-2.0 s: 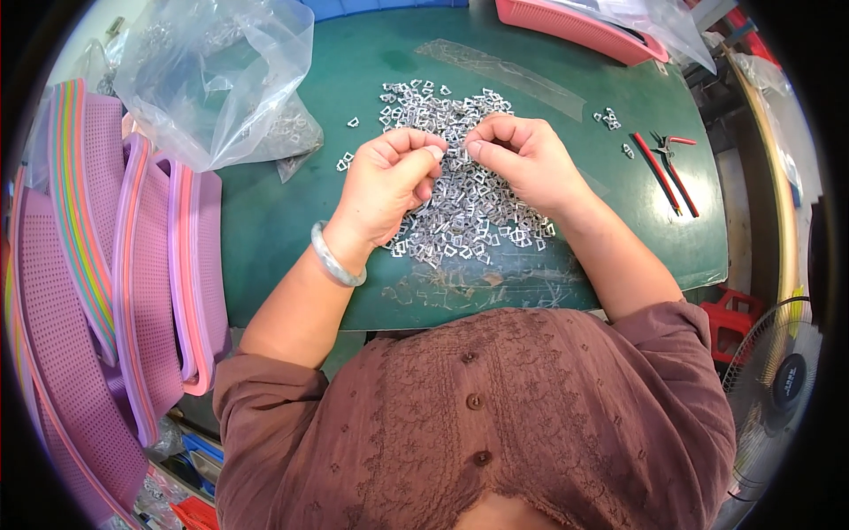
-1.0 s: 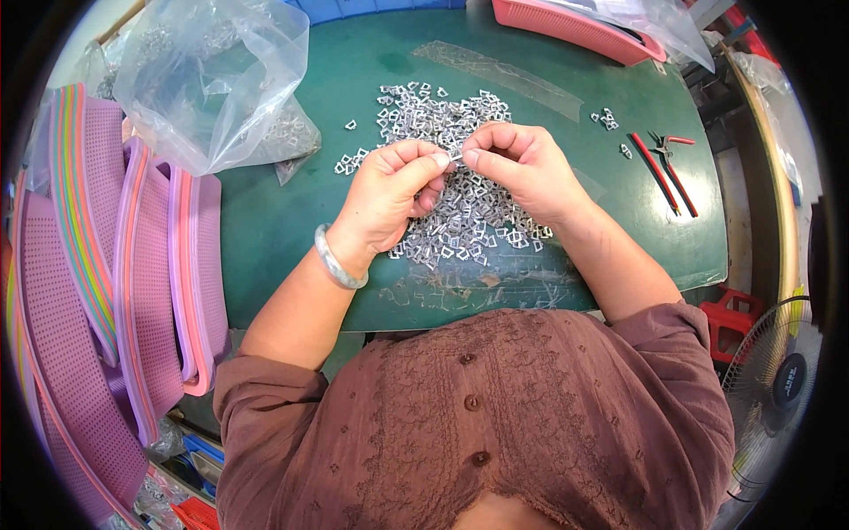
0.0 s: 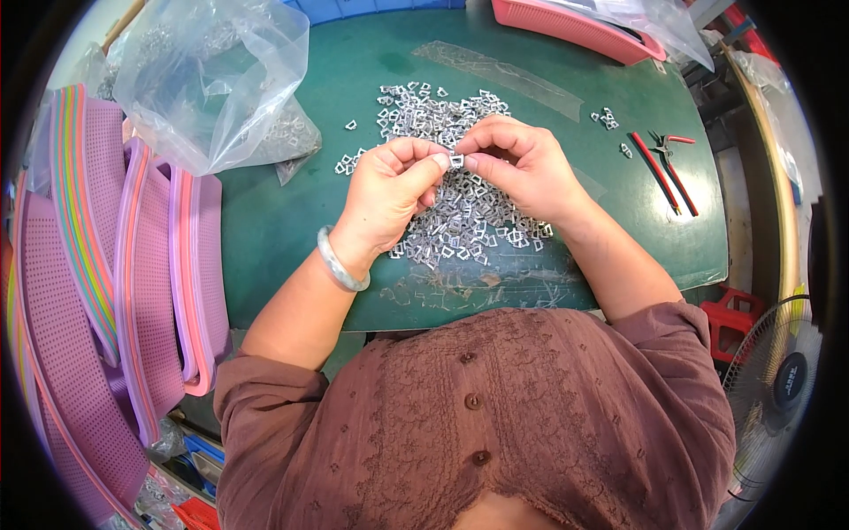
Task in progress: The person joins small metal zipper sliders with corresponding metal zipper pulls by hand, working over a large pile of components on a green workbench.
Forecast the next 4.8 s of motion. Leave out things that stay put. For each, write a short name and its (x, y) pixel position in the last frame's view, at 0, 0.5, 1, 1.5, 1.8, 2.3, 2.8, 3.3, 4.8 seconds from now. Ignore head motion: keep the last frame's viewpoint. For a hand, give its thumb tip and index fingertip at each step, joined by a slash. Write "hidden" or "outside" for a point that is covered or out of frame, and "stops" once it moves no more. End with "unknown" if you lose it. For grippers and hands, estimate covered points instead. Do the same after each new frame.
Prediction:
small silver zipper piece: hidden hidden hidden hidden (444, 157) (479, 180) (483, 185) (482, 185) hidden
handful of silver zipper pieces: hidden (406, 159) (409, 178) hidden hidden hidden hidden hidden hidden
left hand: (443, 157)/(447, 159) (399, 140)/(412, 129) (421, 145)/(430, 143) (420, 143)/(429, 143) (429, 158)/(440, 166) (463, 178)/(467, 184) (469, 183)/(473, 184) (465, 185)/(476, 188) (458, 199)/(468, 193)
right hand: (470, 160)/(463, 153) (465, 170)/(460, 158) (459, 168)/(454, 159) (456, 167)/(451, 158) (470, 161)/(460, 153) (493, 186)/(487, 173) (493, 184)/(491, 189) (496, 183)/(491, 189) (505, 212)/(506, 205)

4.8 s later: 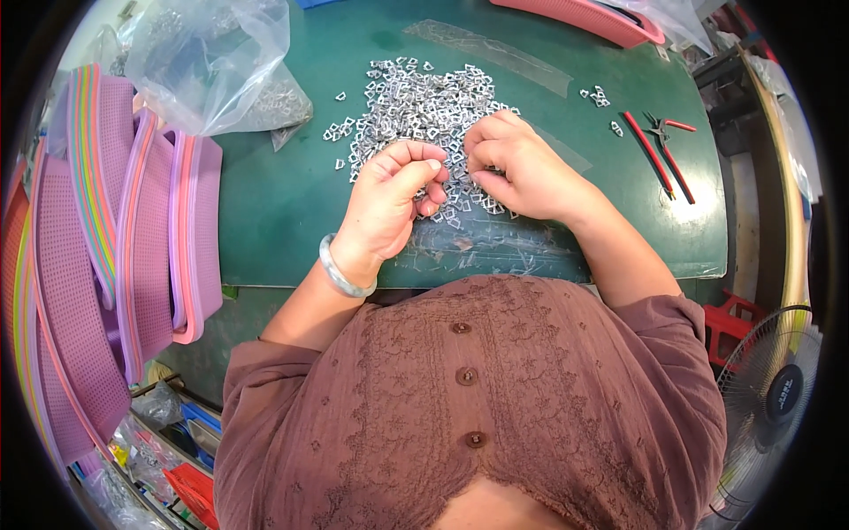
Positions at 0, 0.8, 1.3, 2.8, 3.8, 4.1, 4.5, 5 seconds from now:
small silver zipper piece: hidden hidden hidden hidden (454, 164) (455, 162) (485, 152) (623, 143)
left hand: (433, 163)/(444, 158) (449, 168)/(453, 169) (445, 163)/(453, 166) (411, 161)/(420, 152) (443, 165)/(448, 170) (441, 163)/(446, 169) (441, 169)/(448, 174) (417, 162)/(427, 167)
right hand: (482, 179)/(484, 173) (471, 165)/(480, 158) (476, 144)/(476, 152) (476, 180)/(473, 171) (469, 166)/(464, 149) (472, 162)/(469, 153) (491, 153)/(493, 151) (631, 135)/(633, 134)

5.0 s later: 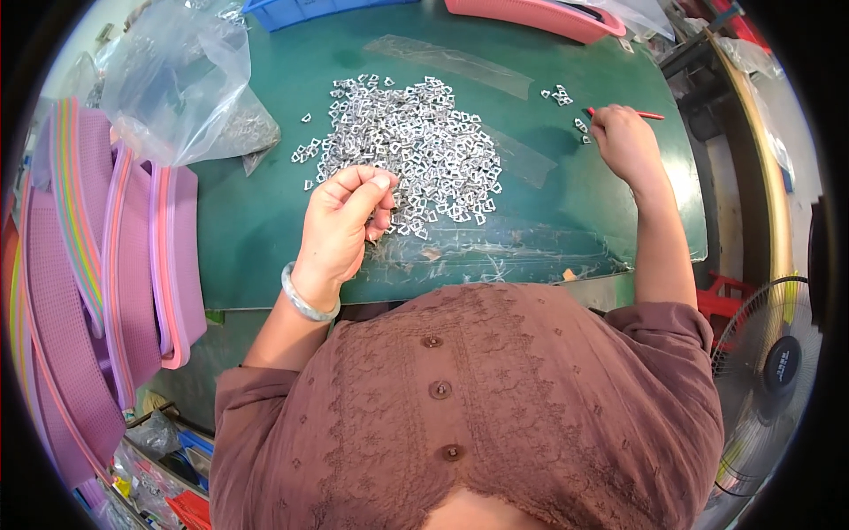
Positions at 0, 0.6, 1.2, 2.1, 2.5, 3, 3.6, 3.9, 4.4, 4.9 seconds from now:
small silver zipper piece: hidden hidden (414, 172) (413, 182) (415, 183) (415, 182) (418, 184) (418, 184) (400, 182) hidden
left hand: (381, 178)/(392, 182) (387, 188)/(397, 192) (406, 179)/(410, 184) (399, 178)/(401, 189) (401, 178)/(406, 189) (402, 181)/(409, 192) (405, 184)/(407, 185) (407, 185)/(407, 182) (389, 183)/(393, 180) (382, 189)/(392, 181)
right hand: (596, 130)/(599, 129) (447, 171)/(446, 167) (424, 163)/(416, 161) (430, 175)/(424, 177) (428, 180)/(423, 182) (429, 178)/(422, 180) (430, 182)/(423, 176) (431, 181)/(422, 175) (441, 164)/(434, 159) (442, 182)/(435, 179)

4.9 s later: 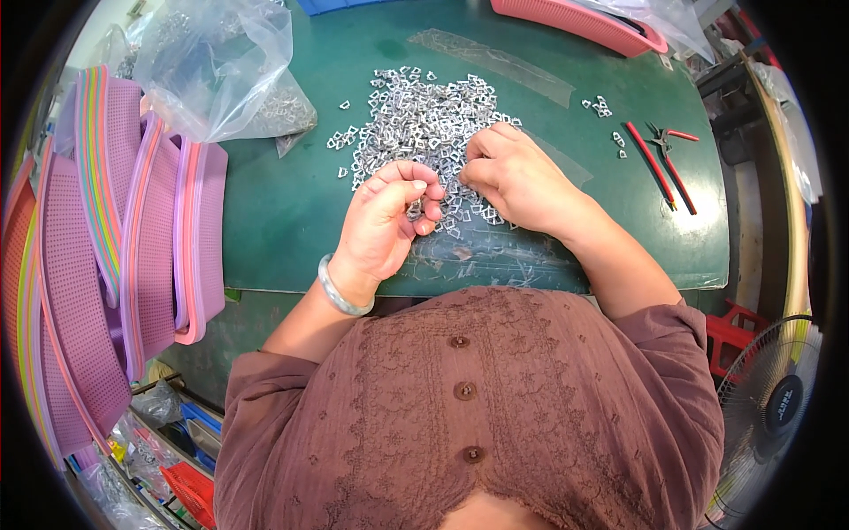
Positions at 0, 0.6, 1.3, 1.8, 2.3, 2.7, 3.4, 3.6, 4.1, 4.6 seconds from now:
left hand: (418, 184)/(429, 176) (440, 173)/(445, 180) (439, 179)/(447, 188) (442, 183)/(447, 190) (444, 186)/(446, 181) (437, 181)/(439, 177) (417, 168)/(430, 176) (435, 178)/(446, 188) (437, 174)/(438, 179) (431, 172)/(445, 189)

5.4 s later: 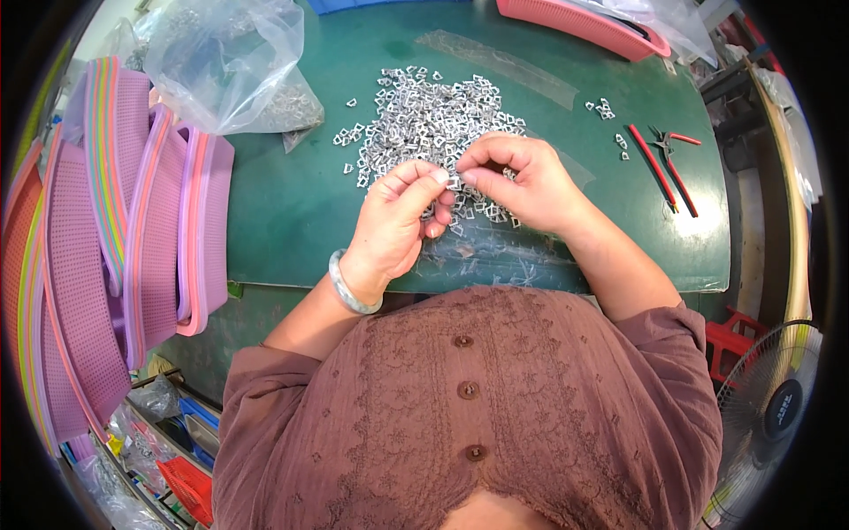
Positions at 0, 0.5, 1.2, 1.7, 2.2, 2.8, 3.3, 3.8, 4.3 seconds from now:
small silver zipper piece: hidden hidden (464, 176) (461, 179) (459, 182) (431, 185) hidden hidden hidden
left hand: (435, 170)/(443, 183) (423, 175)/(432, 169) (453, 178)/(463, 185) (447, 177)/(457, 185) (446, 176)/(451, 184) (418, 178)/(429, 172) (428, 170)/(443, 176) (446, 180)/(454, 187) (450, 180)/(455, 186)
right hand: (470, 179)/(464, 171) (481, 188)/(480, 178) (474, 165)/(468, 169) (473, 176)/(474, 178) (473, 181)/(470, 177) (490, 167)/(478, 161) (483, 187)/(479, 181) (470, 183)/(468, 172) (471, 173)/(467, 180)

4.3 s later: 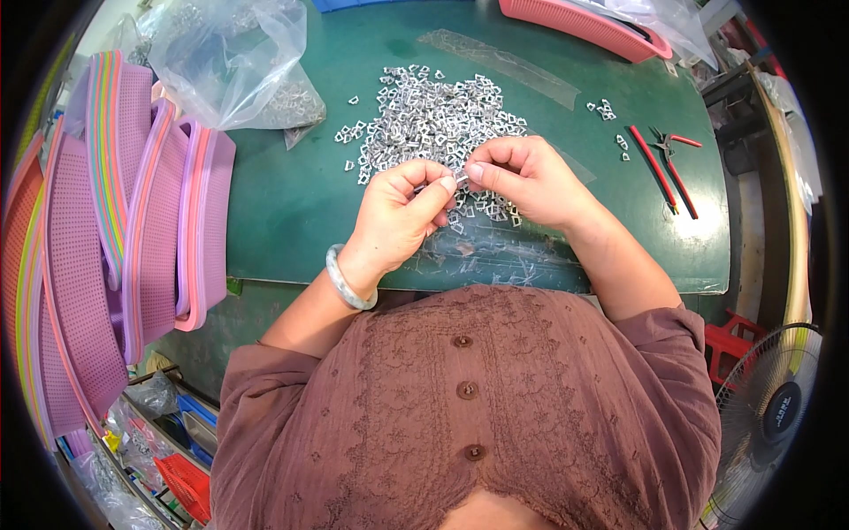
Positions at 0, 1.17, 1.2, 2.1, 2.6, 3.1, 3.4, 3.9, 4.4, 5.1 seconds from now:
left hand: (451, 178)/(456, 184) (419, 167)/(431, 166) (419, 167)/(431, 165) (451, 176)/(457, 178) (450, 175)/(462, 183) (447, 171)/(457, 183) (446, 172)/(454, 183) (443, 170)/(451, 181) (443, 171)/(448, 177) (412, 170)/(426, 163)
right hand: (472, 172)/(468, 179) (482, 190)/(477, 182) (481, 194)/(477, 185) (474, 170)/(468, 160) (471, 169)/(465, 173) (472, 170)/(470, 171) (470, 170)/(467, 171) (473, 173)/(466, 172) (471, 173)/(462, 169) (491, 163)/(487, 155)

